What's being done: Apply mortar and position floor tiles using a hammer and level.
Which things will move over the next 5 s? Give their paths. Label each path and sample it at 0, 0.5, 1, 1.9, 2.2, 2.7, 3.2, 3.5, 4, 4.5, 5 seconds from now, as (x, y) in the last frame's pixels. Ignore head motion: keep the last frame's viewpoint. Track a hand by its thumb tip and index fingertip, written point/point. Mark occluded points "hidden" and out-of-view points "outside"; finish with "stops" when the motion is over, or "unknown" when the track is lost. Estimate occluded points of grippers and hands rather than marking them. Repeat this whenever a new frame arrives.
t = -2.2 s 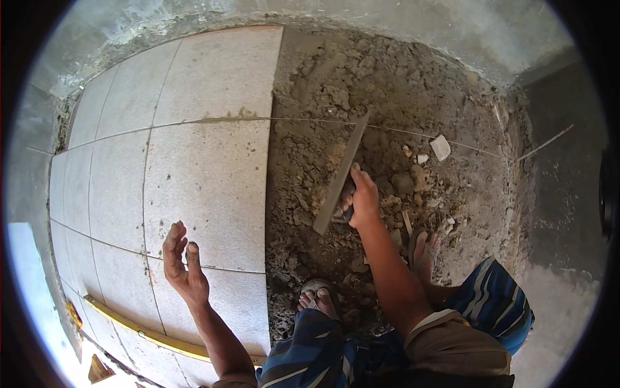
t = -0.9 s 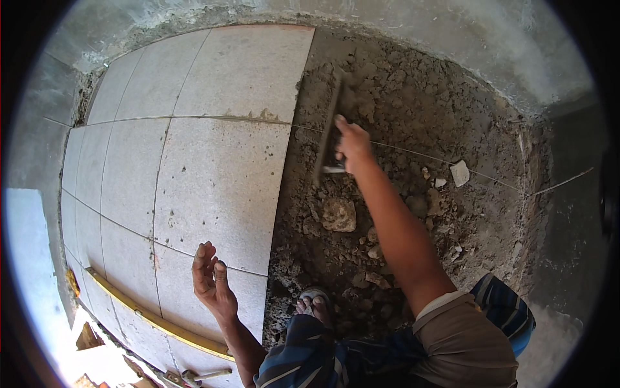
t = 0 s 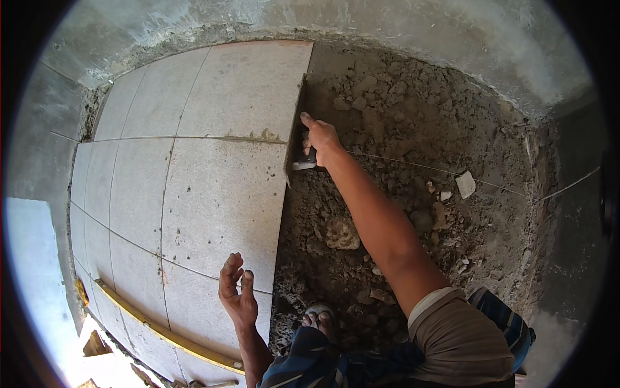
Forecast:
rectangular steel trowel: (296, 132) (305, 122) (311, 163) (342, 147) (320, 126) (338, 129) (295, 156) (305, 127) (309, 124) (305, 121) (301, 101)
left hand: (249, 273)/(233, 256) (240, 277)/(224, 260) (259, 277)/(244, 260) (231, 291)/(212, 271) (367, 287)/(384, 252) (279, 284)/(273, 248) (268, 313)/(256, 292) (278, 284)/(266, 259) (286, 282)/(276, 256) (281, 285)/(268, 261) (279, 278)/(266, 254)
right hand: (302, 112)/(302, 127) (311, 103)/(318, 118) (320, 142)/(314, 150) (350, 134)/(350, 142) (328, 134)/(330, 142) (344, 113)/(341, 123) (305, 138)/(300, 148) (309, 105)/(313, 119) (320, 103)/(320, 119) (310, 103)/(315, 120) (308, 86)/(313, 99)

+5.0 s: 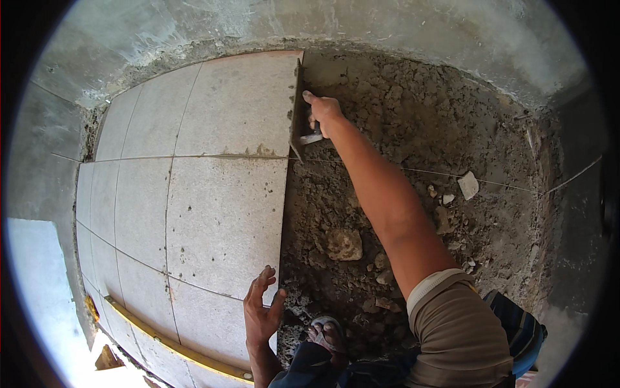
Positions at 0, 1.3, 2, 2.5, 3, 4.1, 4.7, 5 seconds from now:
rectangular steel trowel: (297, 111) (310, 100) (327, 116) (301, 90) (373, 110) (285, 90) (405, 54) (406, 68)
left hand: (283, 291)/(269, 268) (281, 293)/(265, 271) (295, 276)/(283, 255) (285, 276)/(272, 255) (266, 294)/(248, 274) (279, 293)/(262, 276) (319, 285)/(300, 265) (326, 324)/(305, 308)
right hand: (304, 95)/(310, 108) (315, 81)/(321, 94) (337, 98)/(331, 108) (305, 74)/(307, 84) (382, 98)/(378, 106) (287, 74)/(293, 82) (416, 60)/(417, 48) (414, 73)/(422, 71)

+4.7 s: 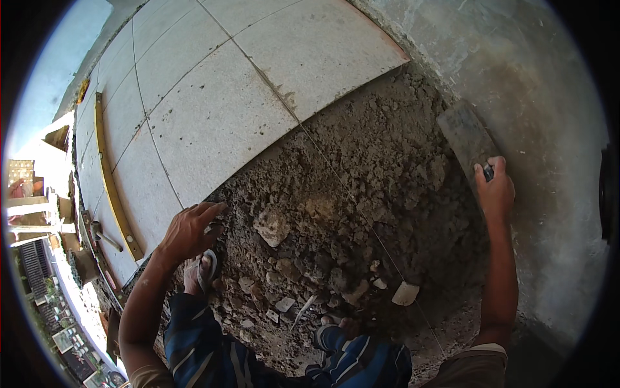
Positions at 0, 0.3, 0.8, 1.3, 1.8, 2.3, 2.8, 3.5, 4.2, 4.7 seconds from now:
rectangular steel trowel: (475, 150) (465, 160) (451, 101) (459, 138) (468, 178) (422, 106) (421, 77) (414, 67) (439, 58) (436, 58)
left hand: (219, 233)/(222, 206) (197, 262)/(196, 238) (161, 304)/(153, 282) (197, 315)/(187, 294) (302, 196)/(284, 171) (316, 188)/(286, 166) stops
right hand: (477, 164)/(490, 158) (466, 171)/(475, 177) (437, 109)/(449, 99) (442, 154)/(450, 151) (455, 202)/(468, 201) (427, 113)/(423, 101) (414, 84)/(408, 82) (417, 53)/(403, 50) (438, 63)/(435, 53) (434, 61)/(434, 50)

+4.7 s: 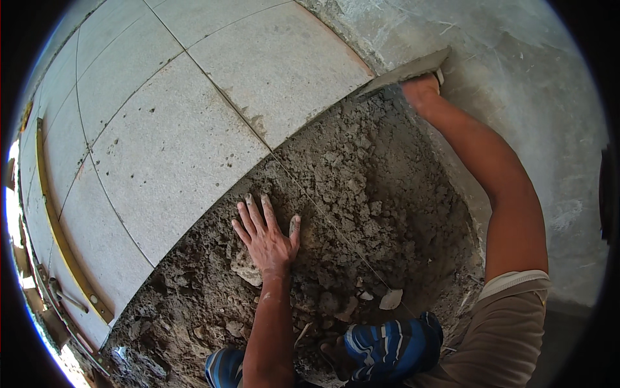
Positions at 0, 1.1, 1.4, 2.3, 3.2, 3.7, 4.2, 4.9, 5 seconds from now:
rectangular steel trowel: (404, 74) (401, 73) (412, 71) (407, 81) (432, 127) (412, 158) (435, 163) (425, 197) (440, 185)
right hand: (403, 77)/(401, 66) (404, 81)/(401, 69) (410, 77)/(409, 67) (407, 88)/(403, 74) (414, 150)/(429, 151) (403, 168)/(406, 170) (425, 169)/(428, 171) (418, 205)/(419, 208) (436, 193)/(435, 198)

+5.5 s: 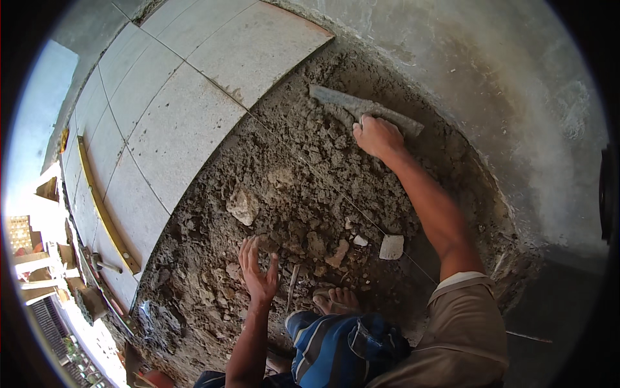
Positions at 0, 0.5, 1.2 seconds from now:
rectangular steel trowel: (367, 111) (420, 141) (372, 113)
left hand: (273, 255)/(259, 239) (382, 216)/(381, 208) (377, 237)/(380, 222)
right hand: (358, 125)/(368, 129) (411, 150)/(424, 147) (362, 121)/(372, 129)

